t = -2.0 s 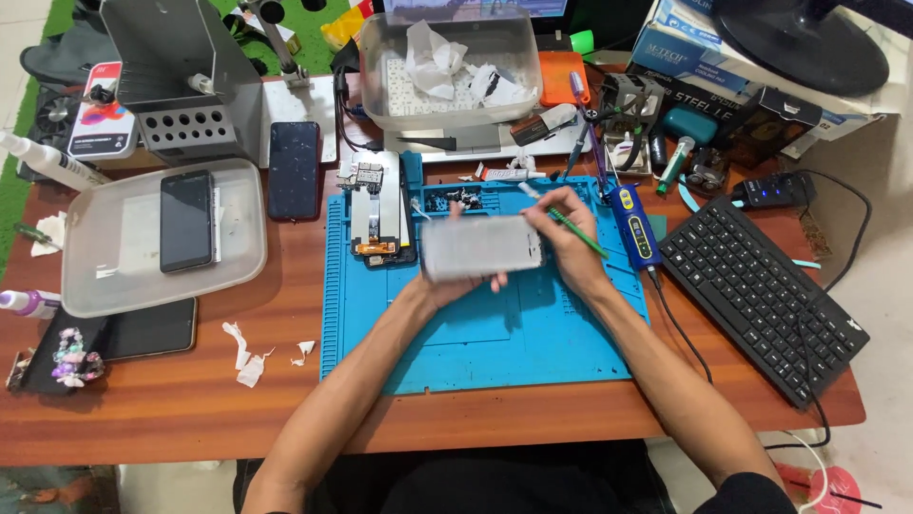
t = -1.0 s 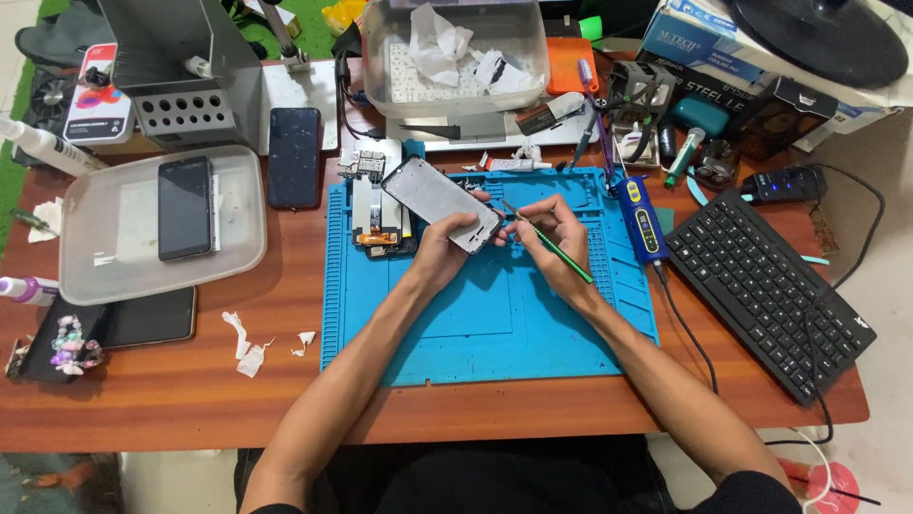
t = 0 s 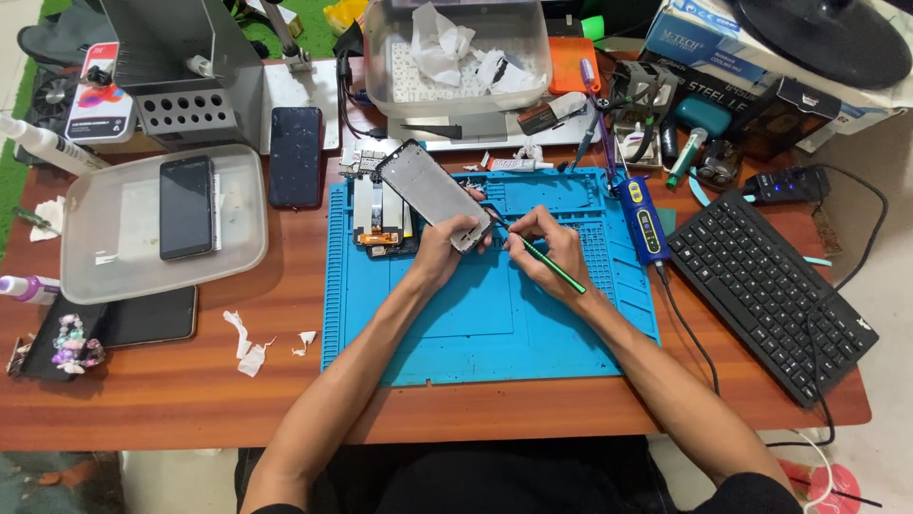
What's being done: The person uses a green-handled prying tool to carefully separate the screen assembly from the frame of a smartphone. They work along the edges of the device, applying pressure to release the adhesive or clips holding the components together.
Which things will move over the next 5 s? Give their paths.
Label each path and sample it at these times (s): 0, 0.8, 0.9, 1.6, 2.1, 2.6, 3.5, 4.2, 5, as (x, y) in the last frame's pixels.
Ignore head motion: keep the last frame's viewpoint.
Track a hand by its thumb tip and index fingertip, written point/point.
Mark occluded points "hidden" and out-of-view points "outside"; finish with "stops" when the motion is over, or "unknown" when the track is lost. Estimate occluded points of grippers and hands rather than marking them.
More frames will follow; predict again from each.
right hand: (508, 237)/(509, 233) (502, 235)/(505, 235) (503, 236)/(504, 234) (502, 237)/(500, 237) (501, 233)/(497, 234) (494, 243)/(497, 241) (494, 243)/(494, 244) (490, 242)/(490, 241) (500, 245)/(503, 239)

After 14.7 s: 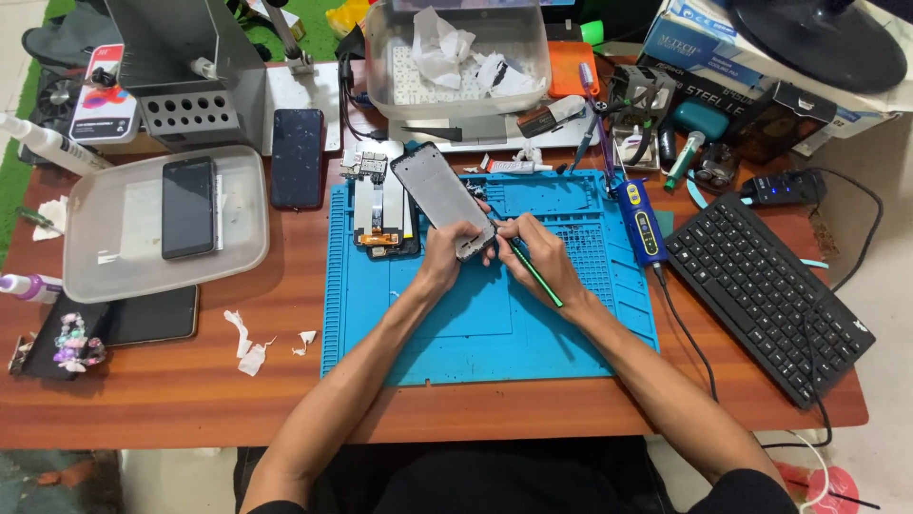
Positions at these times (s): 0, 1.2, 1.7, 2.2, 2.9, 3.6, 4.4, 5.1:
smartphone frame with silver plate: (444, 200) (439, 195) (455, 196) (463, 197) (449, 195) stops
green-handled prying tool: (529, 266) (550, 249) (542, 247) (539, 247) (562, 249) (530, 267) (548, 257) (544, 259)
left hand: (479, 232)/(490, 210) (476, 195)/(486, 194) (492, 212)/(491, 189) (509, 210)/(494, 187) (479, 207)/(496, 198) (476, 193)/(477, 194) stops
right hand: (498, 238)/(502, 238) (521, 216)/(522, 212) (498, 228)/(505, 217) (509, 219)/(509, 221) (542, 204)/(529, 225) (501, 242)/(502, 236) (516, 227)/(514, 223) (510, 235)/(516, 232)

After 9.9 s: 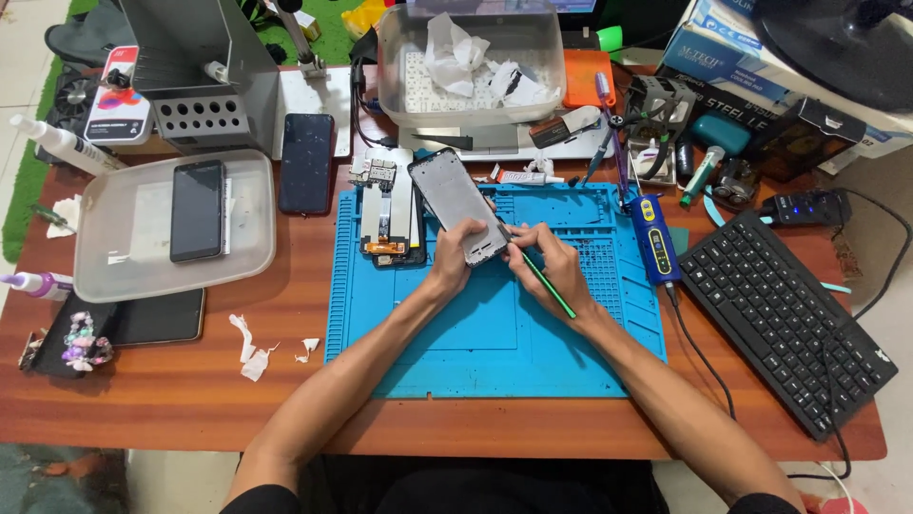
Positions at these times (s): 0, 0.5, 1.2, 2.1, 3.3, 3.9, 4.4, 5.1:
left hand: (488, 218)/(483, 209) (483, 212)/(479, 206) (487, 216)/(482, 208) (499, 224)/(496, 214) (489, 215)/(477, 193) stops
right hand: (506, 246)/(513, 247) (506, 250)/(512, 251) (506, 250)/(515, 250) (508, 245)/(516, 244) (516, 236)/(523, 242) (529, 245)/(514, 230) (526, 252)/(517, 237) (505, 255)/(505, 250)

